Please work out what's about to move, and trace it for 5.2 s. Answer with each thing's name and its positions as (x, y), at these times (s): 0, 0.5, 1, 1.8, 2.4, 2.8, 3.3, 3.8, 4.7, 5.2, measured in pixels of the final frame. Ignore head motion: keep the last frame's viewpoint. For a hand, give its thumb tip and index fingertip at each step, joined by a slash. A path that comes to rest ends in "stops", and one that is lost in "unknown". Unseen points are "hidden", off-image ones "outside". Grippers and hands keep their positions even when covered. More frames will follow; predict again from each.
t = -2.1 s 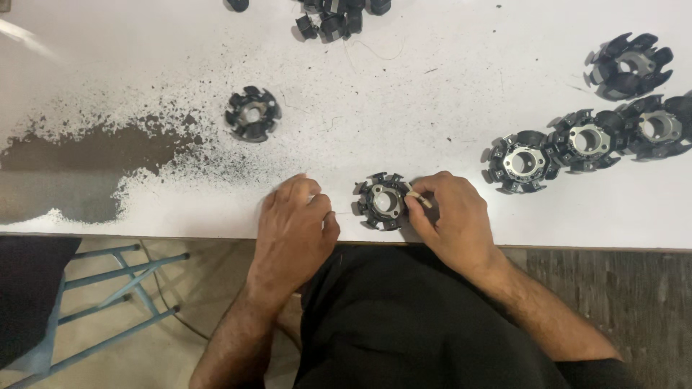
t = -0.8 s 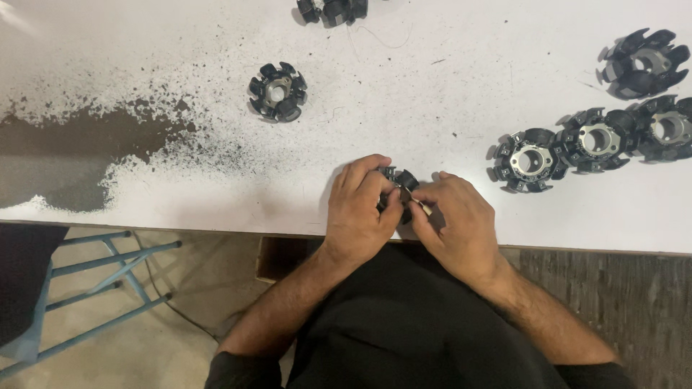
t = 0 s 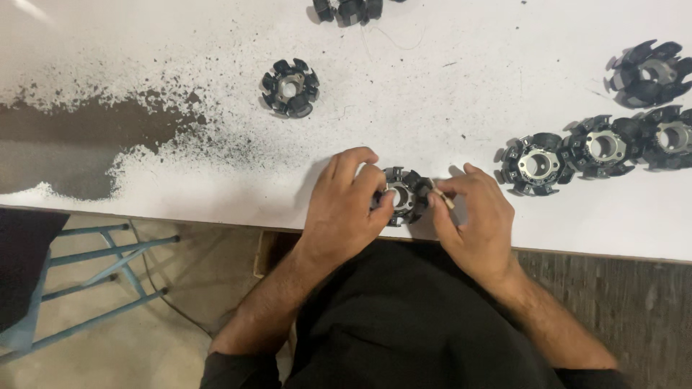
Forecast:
small knife with pale handle: (441, 196) (431, 195) (429, 191) (422, 204) (502, 168) (533, 151) (442, 196) (438, 210) (430, 208) (430, 205)
black stator with metal hub: (401, 196) (397, 196) (398, 198) (405, 200) (479, 173) (505, 152) (511, 155) stops
black stator with metal hub: (289, 89) (289, 89) (289, 89) (289, 89) (295, 88) (378, 165) (404, 198) stops
left hand: (387, 199)/(375, 190) (391, 194)/(389, 175) (394, 197)/(397, 184) (388, 200)/(388, 189) (332, 113)/(274, 40) (388, 199)/(375, 118) (404, 204)/(391, 202) (415, 209)/(409, 185) (404, 206)/(406, 194) (404, 195)/(400, 189)
right hand: (433, 195)/(443, 186) (418, 194)/(427, 185) (418, 195)/(424, 184) (417, 206)/(419, 196) (493, 168)/(500, 159) (526, 152)/(537, 151) (434, 199)/(440, 186) (432, 213)/(440, 203) (422, 208)/(429, 198) (424, 210)/(430, 198)

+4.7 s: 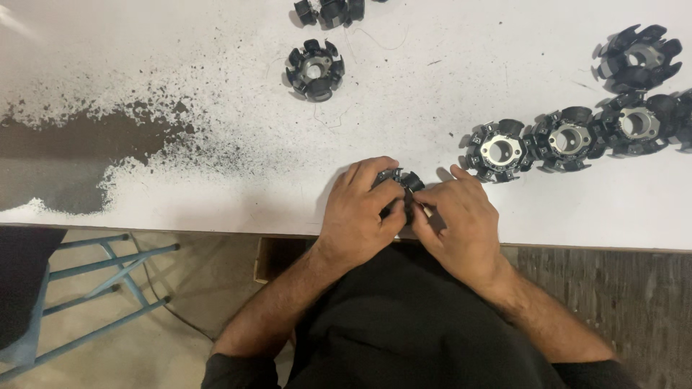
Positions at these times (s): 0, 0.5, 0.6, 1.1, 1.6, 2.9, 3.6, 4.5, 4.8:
small knife with pale handle: (423, 206) (423, 204) (421, 204) (429, 197) (429, 196) (418, 204) (415, 202) (522, 149) (439, 199)
black stator with metal hub: (397, 197) (398, 196) (398, 196) (393, 196) (392, 197) (403, 199) (405, 198) (502, 142) (507, 143)
black stator with metal hub: (315, 70) (315, 70) (315, 70) (315, 70) (315, 70) (315, 70) (315, 70) (365, 144) (401, 194)
left hand: (397, 206)/(398, 193) (397, 195)/(393, 188) (395, 193)/(393, 188) (383, 184)/(381, 174) (382, 185)/(382, 175) (391, 192)/(388, 181) (385, 198)/(385, 185) (388, 176)/(370, 88) (419, 228)/(394, 191)
right hand: (415, 207)/(422, 197) (417, 208)/(422, 196) (416, 209)/(419, 199) (420, 197)/(427, 188) (418, 200)/(425, 189) (414, 210)/(419, 202) (410, 208)/(415, 198) (511, 149)/(521, 144) (434, 202)/(442, 193)

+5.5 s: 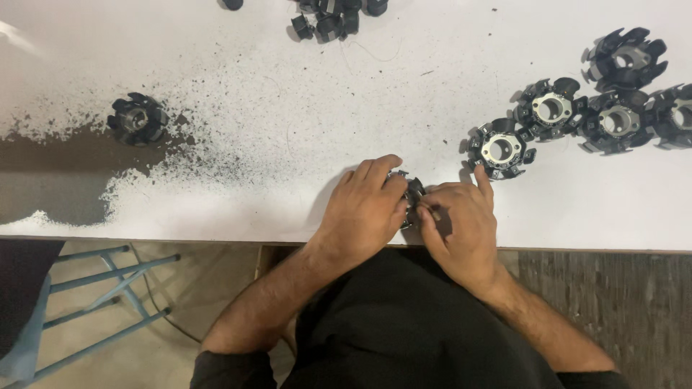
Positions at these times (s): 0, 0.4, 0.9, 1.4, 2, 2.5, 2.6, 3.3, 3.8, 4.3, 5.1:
small knife with pale handle: (428, 211) (425, 216) (423, 209) (421, 214) (432, 212) (427, 203) (424, 203) (418, 217) (421, 206) (536, 139) (442, 210)
black stator with metal hub: (398, 200) (397, 201) (399, 201) (399, 204) (397, 204) (393, 206) (392, 207) (401, 212) (408, 211) (508, 146) (536, 137)
black stator with metal hub: (137, 119) (137, 119) (137, 119) (137, 119) (137, 119) (137, 119) (137, 119) (137, 119) (137, 119) (159, 119) (395, 198)
left hand: (404, 205)/(403, 184) (396, 205)/(397, 192) (403, 203)/(397, 198) (400, 204)/(397, 196) (399, 198)/(392, 191) (382, 206)/(384, 198) (390, 205)/(389, 197) (383, 207)/(382, 199) (394, 210)/(394, 197) (200, 115)/(112, 84) (405, 220)/(396, 190)
right hand: (423, 209)/(429, 200) (418, 215)/(423, 206) (419, 213)/(423, 203) (417, 219)/(417, 207) (428, 217)/(430, 207) (419, 206)/(425, 197) (416, 206)/(421, 195) (414, 219)/(418, 210) (421, 211)/(420, 204) (527, 137)/(539, 135) (440, 215)/(448, 205)

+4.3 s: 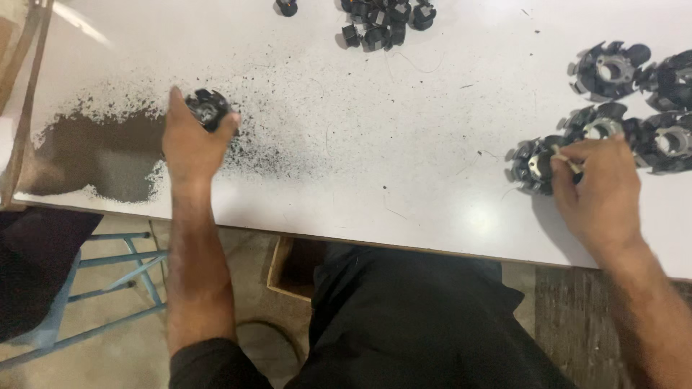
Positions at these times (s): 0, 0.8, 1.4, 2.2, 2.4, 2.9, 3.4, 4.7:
small knife with pale handle: (568, 162) (468, 222) (444, 209) (430, 216) (434, 216) (427, 215) (438, 210) (424, 217)
black stator with metal hub: (540, 165) (580, 150) stops
black stator with metal hub: (205, 111) (423, 206) (405, 204) (406, 207) (407, 206) (406, 207) (406, 209) (412, 216)
left hand: (241, 112)/(167, 76) (429, 229)/(424, 198) (404, 226)/(403, 201) (416, 215)/(411, 204) (408, 207)/(403, 203) (405, 207)/(402, 201) (402, 200)/(402, 189) (398, 213)/(397, 198)
right hand: (559, 159)/(572, 158) (465, 227)/(475, 217) (444, 219)/(451, 208) (425, 220)/(430, 209) (427, 220)/(431, 207) (427, 223)/(425, 210) (429, 212)/(434, 203) (422, 223)/(423, 214)

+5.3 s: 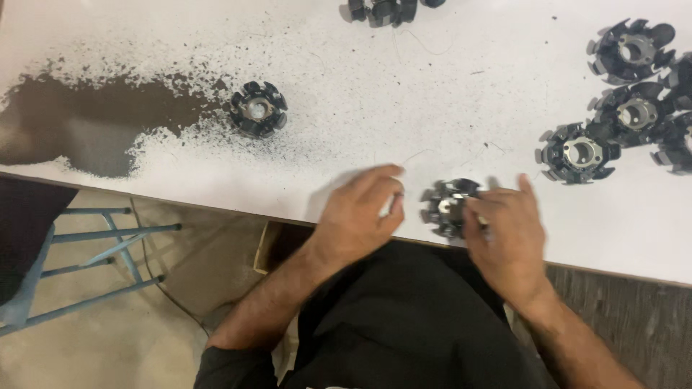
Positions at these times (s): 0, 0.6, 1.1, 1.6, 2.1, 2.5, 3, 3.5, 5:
small knife with pale handle: (477, 215) (619, 201) (465, 203) (459, 202) (455, 224) (454, 223) (455, 220) (454, 219) (447, 222)
black stator with metal hub: (452, 207) (670, 195) stops
black stator with metal hub: (257, 109) (400, 181) (433, 205) (424, 202) (430, 208) (432, 208) (431, 207) (431, 208) (431, 213)
left hand: (399, 196)/(395, 183) (410, 217)/(399, 141) (443, 217)/(429, 205) (404, 225)/(406, 212) (426, 210)/(427, 199) (430, 218)/(431, 205) (428, 209)/(424, 199) (428, 208)/(424, 201) (413, 208)/(414, 195)
right hand: (469, 215)/(475, 206) (603, 204)/(620, 200) (457, 202)/(469, 193) (451, 204)/(461, 194) (448, 225)/(456, 214) (447, 222)/(454, 213) (446, 222)/(455, 211) (447, 221)/(450, 208) (439, 225)/(446, 219)

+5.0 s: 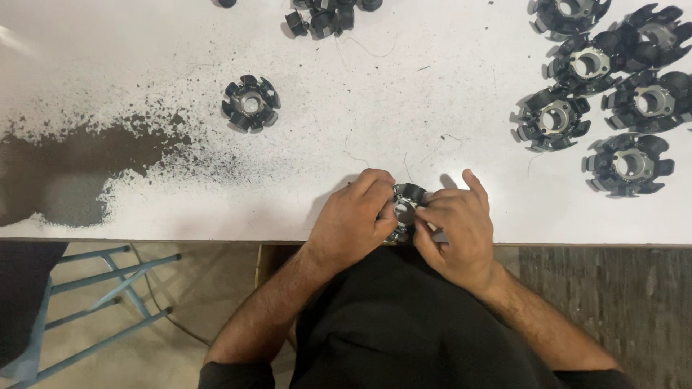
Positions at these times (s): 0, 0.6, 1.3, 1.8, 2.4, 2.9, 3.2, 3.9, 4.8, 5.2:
small knife with pale handle: (424, 216) (501, 193) (552, 173) (429, 195) (428, 206) (425, 211) (426, 210) (426, 209) (433, 201) (426, 195)
black stator with metal hub: (403, 212) (478, 194) (614, 156) stops
black stator with metal hub: (251, 103) (251, 103) (380, 185) (390, 196) (397, 198) (398, 200) (400, 201) (403, 202) (396, 203) (399, 207)
left hand: (390, 207)/(388, 195) (356, 178)/(342, 159) (398, 212)/(376, 138) (365, 205)/(353, 201) (398, 202)/(397, 188) (397, 208)/(395, 196) (406, 204)/(400, 194) (402, 199)/(399, 193) (393, 193)/(391, 180) (393, 207)/(398, 195)
right hand: (417, 220)/(422, 214) (490, 190)/(497, 181) (549, 177)/(564, 175) (419, 198)/(426, 186) (423, 210)/(428, 198) (418, 213)/(423, 201) (419, 212)/(423, 201) (420, 211)/(422, 202) (424, 200)/(431, 191) (420, 200)/(426, 192)

